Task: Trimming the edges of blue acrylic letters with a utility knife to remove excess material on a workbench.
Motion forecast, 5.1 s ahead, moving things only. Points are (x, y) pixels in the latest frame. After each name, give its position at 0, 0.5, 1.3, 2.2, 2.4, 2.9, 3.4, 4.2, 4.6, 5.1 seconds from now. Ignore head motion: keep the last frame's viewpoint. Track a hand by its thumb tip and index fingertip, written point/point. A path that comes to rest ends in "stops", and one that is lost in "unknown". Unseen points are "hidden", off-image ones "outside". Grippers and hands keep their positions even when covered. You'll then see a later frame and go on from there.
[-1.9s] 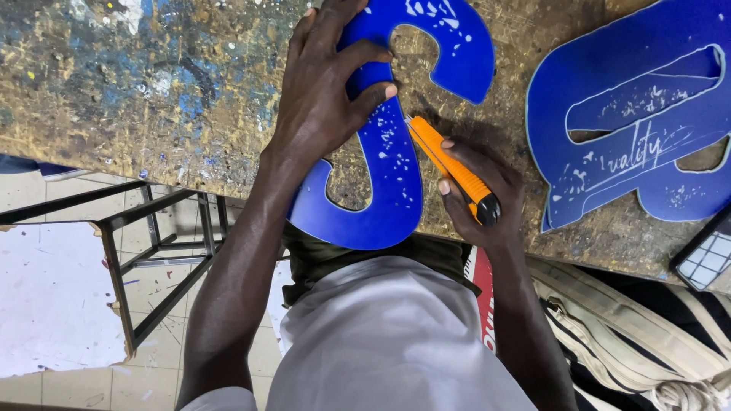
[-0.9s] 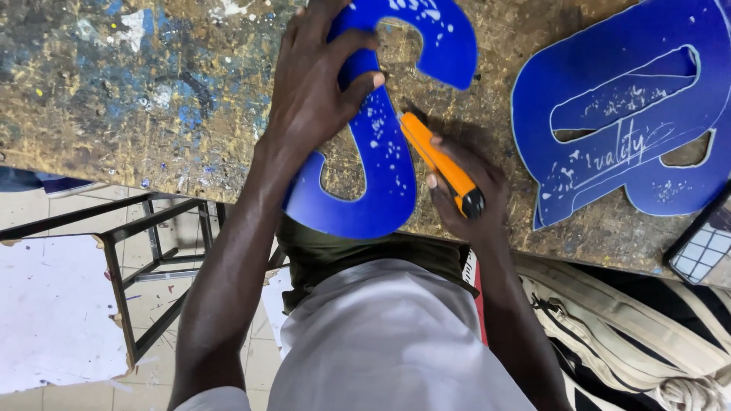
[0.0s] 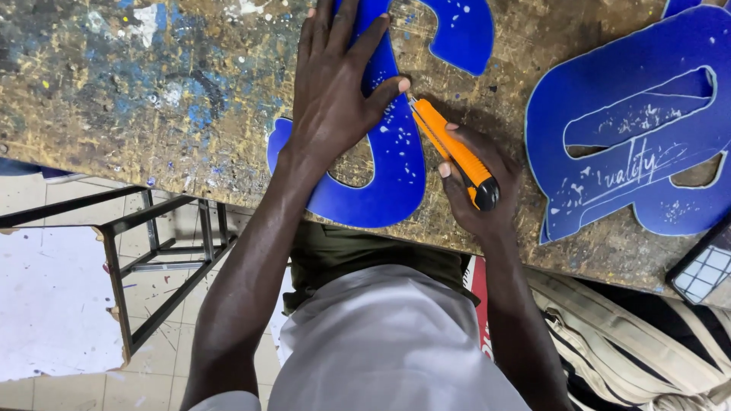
orange utility knife: (456, 152) (462, 159) (463, 154) (460, 157) (460, 158) (463, 164) (465, 170) (464, 180) (463, 186) (464, 192)
right hand: (445, 164)/(452, 134) (452, 171)/(457, 141) (456, 166)/(462, 137) (450, 170)/(456, 141) (450, 171)/(457, 141) (453, 177)/(458, 145) (456, 182)/(461, 153) (454, 192)/(463, 161) (453, 199)/(462, 170) (453, 205)/(462, 175)

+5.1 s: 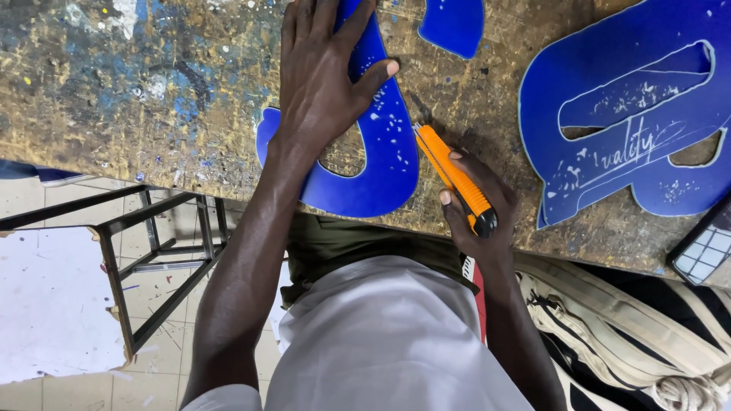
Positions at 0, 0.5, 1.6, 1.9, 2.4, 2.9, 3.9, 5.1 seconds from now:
blue acrylic letter S: (373, 76) (372, 74) (358, 44) (360, 45) (362, 44) (361, 44) (347, 43) (326, 50)
orange utility knife: (456, 178) (458, 184) (458, 155) (460, 161) (463, 171) (461, 180) (477, 165) (476, 137)
left hand: (400, 60)/outside (400, 58)/(386, 16) (402, 87)/(409, 75) (403, 87)/(410, 73) (403, 87)/(409, 75) (400, 84)/(409, 75) (399, 75)/(404, 63) (367, 134)/(373, 123)
right hand: (445, 192)/(453, 161) (447, 195)/(455, 166) (447, 169)/(457, 139) (452, 176)/(460, 145) (454, 185)/(462, 155) (453, 196)/(462, 166) (467, 178)/(475, 146) (477, 186)/(483, 114)

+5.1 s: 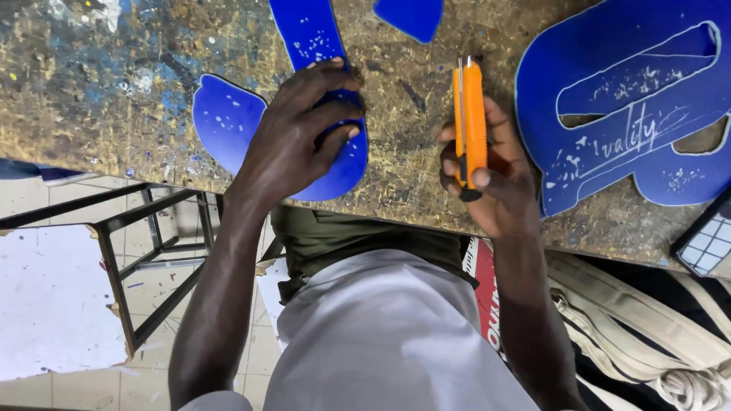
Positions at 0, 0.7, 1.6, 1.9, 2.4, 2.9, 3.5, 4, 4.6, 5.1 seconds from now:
blue acrylic letter S: (313, 40) (315, 37) (317, 37) (316, 36) (316, 37) (317, 38) (317, 39) (316, 39) (319, 42) (352, 93)
orange utility knife: (469, 127) (448, 151) (427, 157) (427, 157) (427, 156) (425, 158) (425, 156) (426, 138) (424, 135) (477, 68)
left hand: (358, 126)/(364, 115) (354, 127)/(358, 110) (354, 128)/(360, 117) (355, 126)/(361, 118) (355, 127)/(361, 122) (350, 136)/(364, 141) (348, 140)/(368, 145) (350, 135)/(368, 112) (345, 58)/(337, 48) (360, 46)/(349, 43)
right hand: (471, 176)/(477, 103) (441, 168)/(451, 134) (429, 169)/(404, 142) (431, 170)/(404, 143) (428, 169)/(403, 142) (427, 167)/(402, 141) (428, 161)/(402, 142) (424, 148)/(414, 121) (427, 148)/(419, 114) (434, 95)/(472, 26)

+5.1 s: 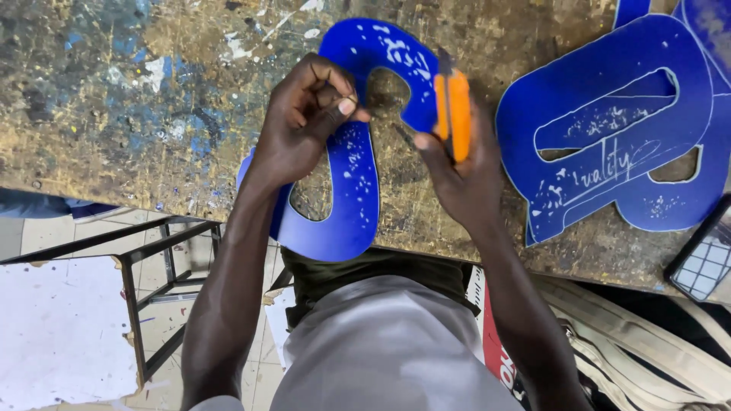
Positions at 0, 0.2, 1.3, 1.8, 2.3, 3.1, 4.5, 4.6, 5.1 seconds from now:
blue acrylic letter S: (348, 137) (352, 135) (363, 133) (363, 133) (352, 141) (344, 140) (353, 144) (353, 144) (343, 150)
orange utility knife: (453, 114) (414, 84) (558, 59) (542, 66) (528, 48) (517, 59) (532, 59) (528, 59) (466, 79)
left hand: (354, 100)/(345, 98) (364, 100)/(355, 94) (359, 85)/(359, 90) (358, 94)/(359, 92) (352, 110)/(352, 98) (262, 92)/(263, 79) (466, 24)/(469, 22) (463, 46)/(450, 23) (385, 108)/(377, 57)
right hand: (419, 137)/(448, 81) (383, 117)/(401, 86) (520, 79)/(539, 53) (515, 83)/(536, 47) (507, 71)/(546, 11) (489, 78)/(502, 51) (504, 76)/(525, 52) (499, 77)/(518, 47) (461, 102)/(473, 51)

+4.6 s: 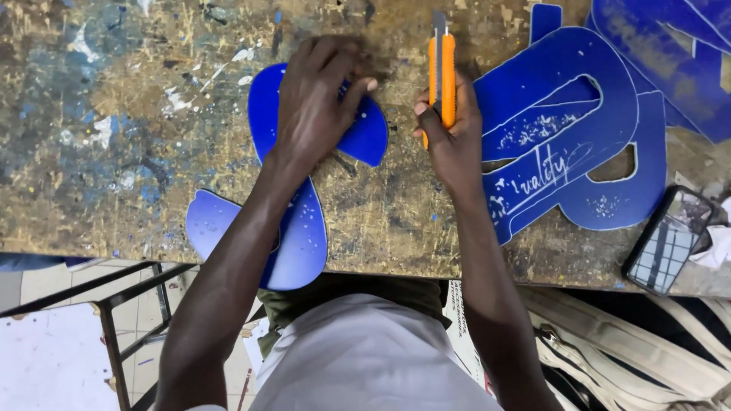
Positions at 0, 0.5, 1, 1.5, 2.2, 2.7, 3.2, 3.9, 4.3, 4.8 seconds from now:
blue acrylic letter S: (291, 176) (285, 181) (257, 181) (245, 171) stops
orange utility knife: (442, 82) (384, 107) (370, 148) (358, 168) (362, 166) (362, 166) (362, 165) (361, 166) (353, 167) (351, 170)
left hand: (376, 77)/(362, 58) (315, 140)/(303, 94) (303, 144)/(302, 99) (302, 138)/(317, 114) (304, 137)/(317, 117) (304, 137)/(317, 118) (304, 137)/(321, 125) stops
right hand: (417, 101)/(433, 72) (381, 129)/(386, 81) (373, 162)/(362, 125) (366, 185)/(346, 143) (374, 183)/(352, 145) (373, 183)/(351, 145) (373, 184)/(350, 146) (372, 184)/(350, 146) (368, 188)/(340, 142) (362, 194)/(340, 146)

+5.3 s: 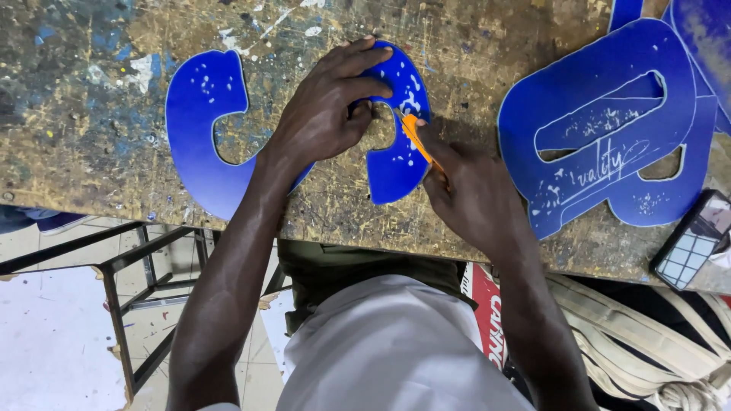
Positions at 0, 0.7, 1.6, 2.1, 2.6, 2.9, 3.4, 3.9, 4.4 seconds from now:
orange utility knife: (426, 150) (451, 127) (456, 137) (448, 151) (458, 156) (474, 148) (480, 144) (455, 146) (453, 149)
left hand: (369, 104)/(393, 94) (391, 101)/(408, 99) (383, 101)/(408, 99) (378, 100)/(406, 96) (383, 96)/(404, 94) (399, 107)/(411, 90) (408, 104)/(416, 85) (383, 96)/(411, 86) (388, 99)/(409, 88)
right hand: (434, 172)/(414, 121) (454, 147)/(445, 82) (418, 120)/(417, 100) (414, 127)/(413, 119) (422, 133)/(424, 123) (439, 126)/(442, 109) (447, 122)/(450, 106) (420, 124)/(423, 111) (421, 128)/(422, 114)

